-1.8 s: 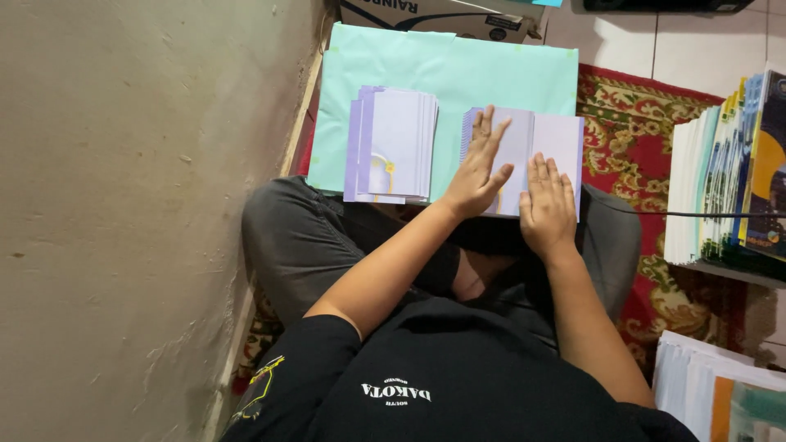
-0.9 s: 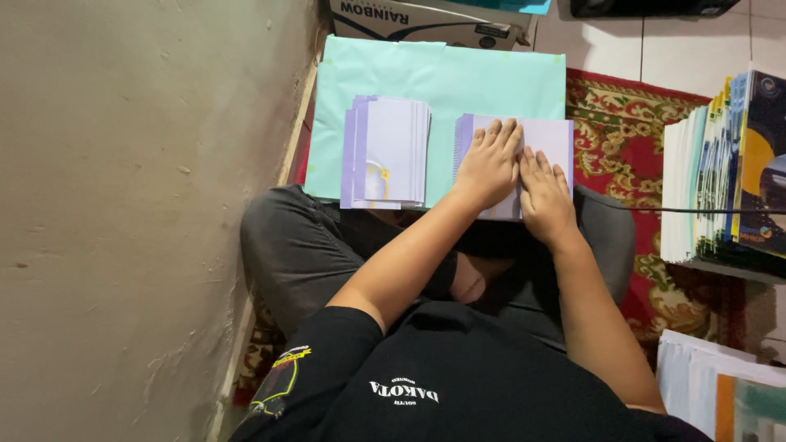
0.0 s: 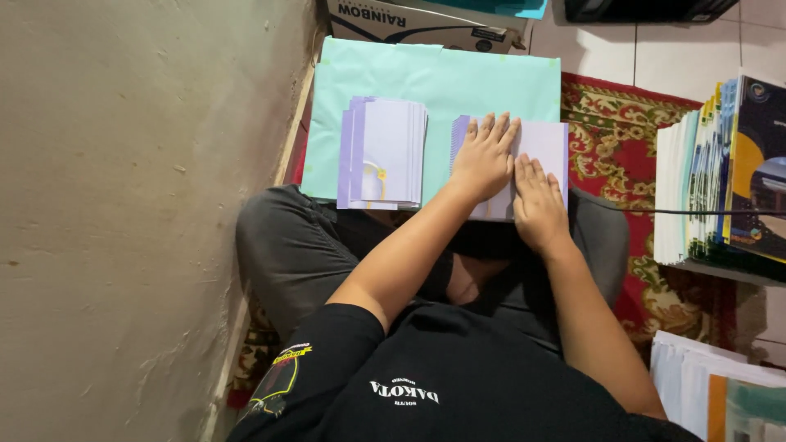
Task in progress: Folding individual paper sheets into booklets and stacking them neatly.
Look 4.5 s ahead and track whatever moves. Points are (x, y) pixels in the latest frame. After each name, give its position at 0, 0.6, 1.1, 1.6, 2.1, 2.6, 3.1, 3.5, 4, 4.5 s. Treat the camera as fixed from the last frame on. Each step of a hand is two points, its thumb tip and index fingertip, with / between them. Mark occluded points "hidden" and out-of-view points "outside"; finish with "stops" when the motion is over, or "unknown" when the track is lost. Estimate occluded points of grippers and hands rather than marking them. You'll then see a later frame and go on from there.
lavender printed paper sheet: (491, 168) (491, 169) (491, 169) (490, 168) (489, 168) (491, 168) (488, 167) (487, 166) (487, 155) (497, 135)
left hand: (508, 159)/(517, 123) (507, 154)/(518, 123) (507, 153)/(511, 120) (505, 155)/(509, 119) (505, 154)/(510, 119) (483, 162)/(488, 132) (469, 176)/(468, 150) (469, 175)/(466, 149) (475, 162)/(462, 132) (457, 145)/(454, 143)
right hand: (520, 198)/(516, 162) (519, 200)/(517, 166) (518, 179)/(518, 147) (515, 152)/(515, 120) (518, 198)/(518, 165) (527, 154)/(526, 133) (508, 164)/(520, 150) (499, 167)/(514, 152) (498, 166)/(510, 149) (509, 148)/(512, 147)

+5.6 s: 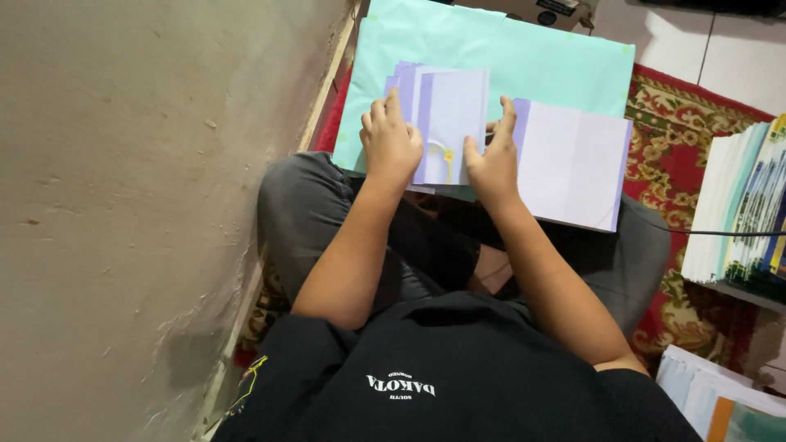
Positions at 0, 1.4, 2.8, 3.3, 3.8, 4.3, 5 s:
stack of folded lavender booklets: (413, 117) (443, 135) (418, 84) (447, 120) (449, 119) (447, 116) (441, 117)
left hand: (406, 128)/(395, 90) (429, 118)/(411, 97) (376, 82)/(377, 62) (390, 105)/(365, 57) (407, 125)/(417, 88) (413, 123)/(410, 76) (403, 120)/(393, 105)
right hand: (469, 141)/(503, 101) (445, 130)/(454, 110) (470, 139)/(475, 121) (497, 127)/(501, 116) (479, 136)/(500, 89) (486, 140)/(469, 90) (475, 131)/(484, 115)

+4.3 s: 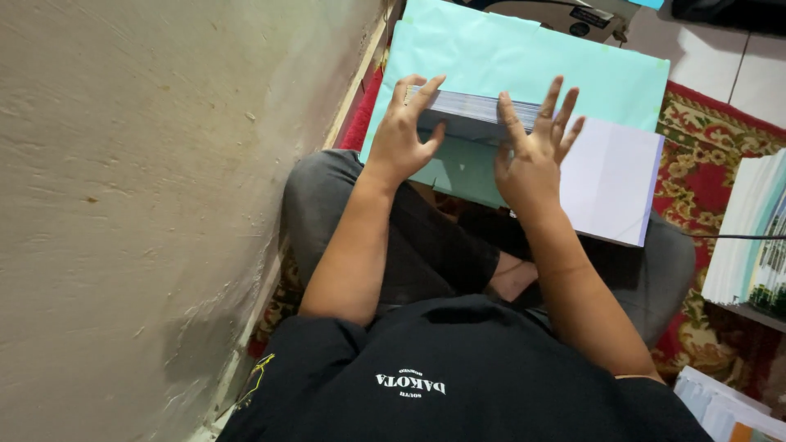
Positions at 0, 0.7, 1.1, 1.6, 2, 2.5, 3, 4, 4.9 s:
stack of folded lavender booklets: (474, 118) (468, 118) (467, 122) (463, 121) (464, 122) (463, 122) (457, 119) (463, 118) (480, 32)
left hand: (442, 122)/(443, 75) (433, 119)/(425, 103) (428, 94)/(424, 99) (433, 94)/(428, 93) (439, 112)/(435, 97) (436, 103)/(431, 94) (436, 106)/(431, 97) (422, 106)/(418, 91) (426, 17)/(426, 19)
right hand: (512, 143)/(499, 93) (502, 133)/(513, 118) (511, 121)/(512, 114) (523, 116)/(510, 109) (528, 111)/(514, 113) (511, 118)/(501, 111) (465, 111)/(466, 105) (515, 112)/(515, 107) (527, 35)/(533, 32)

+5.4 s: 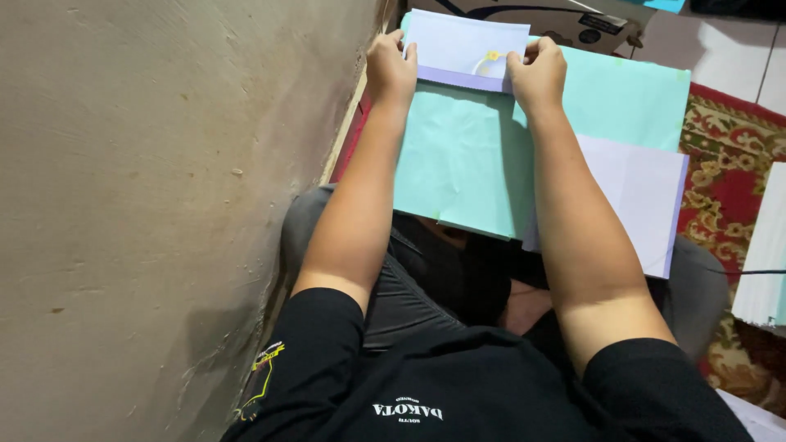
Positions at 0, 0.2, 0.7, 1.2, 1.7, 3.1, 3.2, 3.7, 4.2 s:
lavender printed paper sheet: (618, 205) (618, 205) (618, 205) (617, 203) (626, 205) (583, 196) (585, 197) (577, 195) (572, 194)
left hand: (410, 43)/(407, 49) (411, 39)/(404, 28) (584, 192)/(600, 189) (608, 222)/(627, 207) (625, 194)/(627, 197) (608, 202)/(625, 165) (603, 196)/(629, 158) (604, 192)/(620, 148) (601, 189)/(615, 146)
right hand: (515, 55)/(522, 57) (533, 68)/(538, 62) (639, 217)/(655, 206) (658, 225)/(689, 212) (646, 256)/(648, 221) (613, 239)/(616, 210) (616, 246)/(616, 213) (606, 242)/(611, 196) (611, 197)/(616, 153)

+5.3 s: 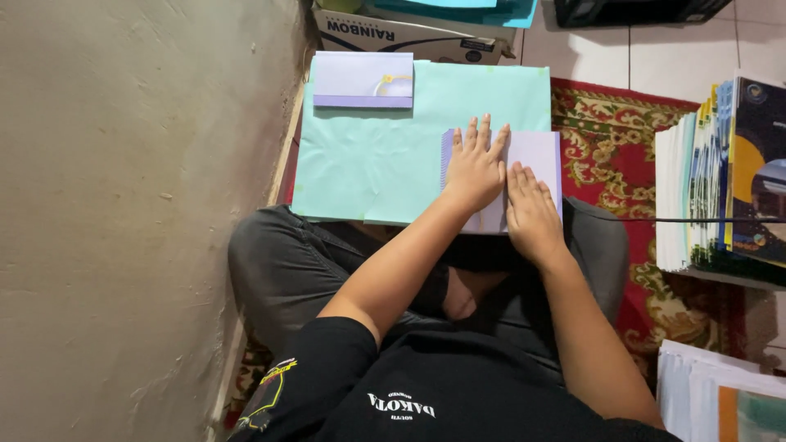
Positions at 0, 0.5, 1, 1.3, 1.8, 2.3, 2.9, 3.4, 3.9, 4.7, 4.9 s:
left hand: (500, 164)/(506, 128) (498, 164)/(498, 128) (497, 162)/(495, 129) (497, 162)/(495, 129) (497, 159)/(493, 128) (495, 161)/(491, 128) (498, 165)/(502, 130) (498, 161)/(501, 129) (500, 187)/(509, 154) (503, 177)/(509, 145) (506, 158)/(512, 130)
right hand: (512, 206)/(510, 170) (510, 213)/(507, 177) (505, 172)/(503, 138) (510, 209)/(507, 173) (508, 189)/(508, 156) (506, 159)/(506, 128) (510, 214)/(509, 179) (510, 187)/(509, 156) (512, 185)/(514, 153) (513, 180)/(515, 148) (514, 210)/(515, 175)

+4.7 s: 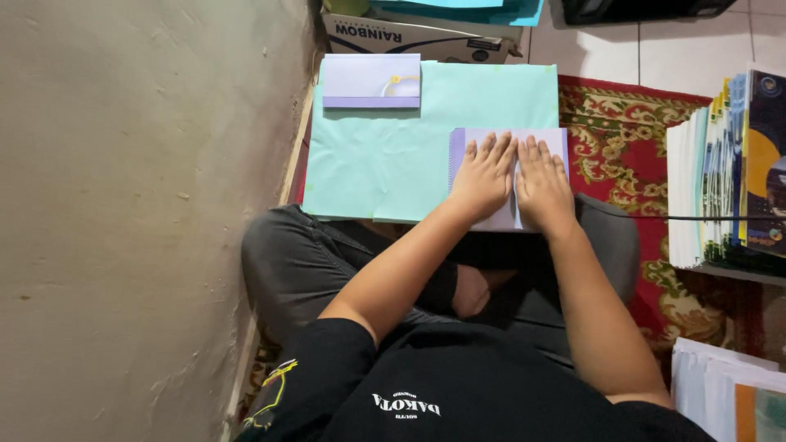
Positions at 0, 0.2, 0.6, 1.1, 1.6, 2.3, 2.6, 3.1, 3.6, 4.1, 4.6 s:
left hand: (510, 173)/(515, 141) (512, 154)/(518, 126) (509, 154)/(511, 123) (507, 156)/(507, 125) (513, 193)/(518, 158) (510, 171)/(514, 133) (505, 166)/(512, 136) (505, 167)/(510, 135) (509, 160)/(510, 125) stops
right hand: (520, 176)/(521, 144) (521, 206)/(521, 171) (520, 203)/(519, 168) (516, 161)/(514, 129) (520, 196)/(519, 162) (520, 201)/(518, 166) (517, 198)/(516, 163) (517, 171)/(514, 138) (519, 203)/(517, 168) (516, 175)/(514, 141) (516, 170)/(513, 137)

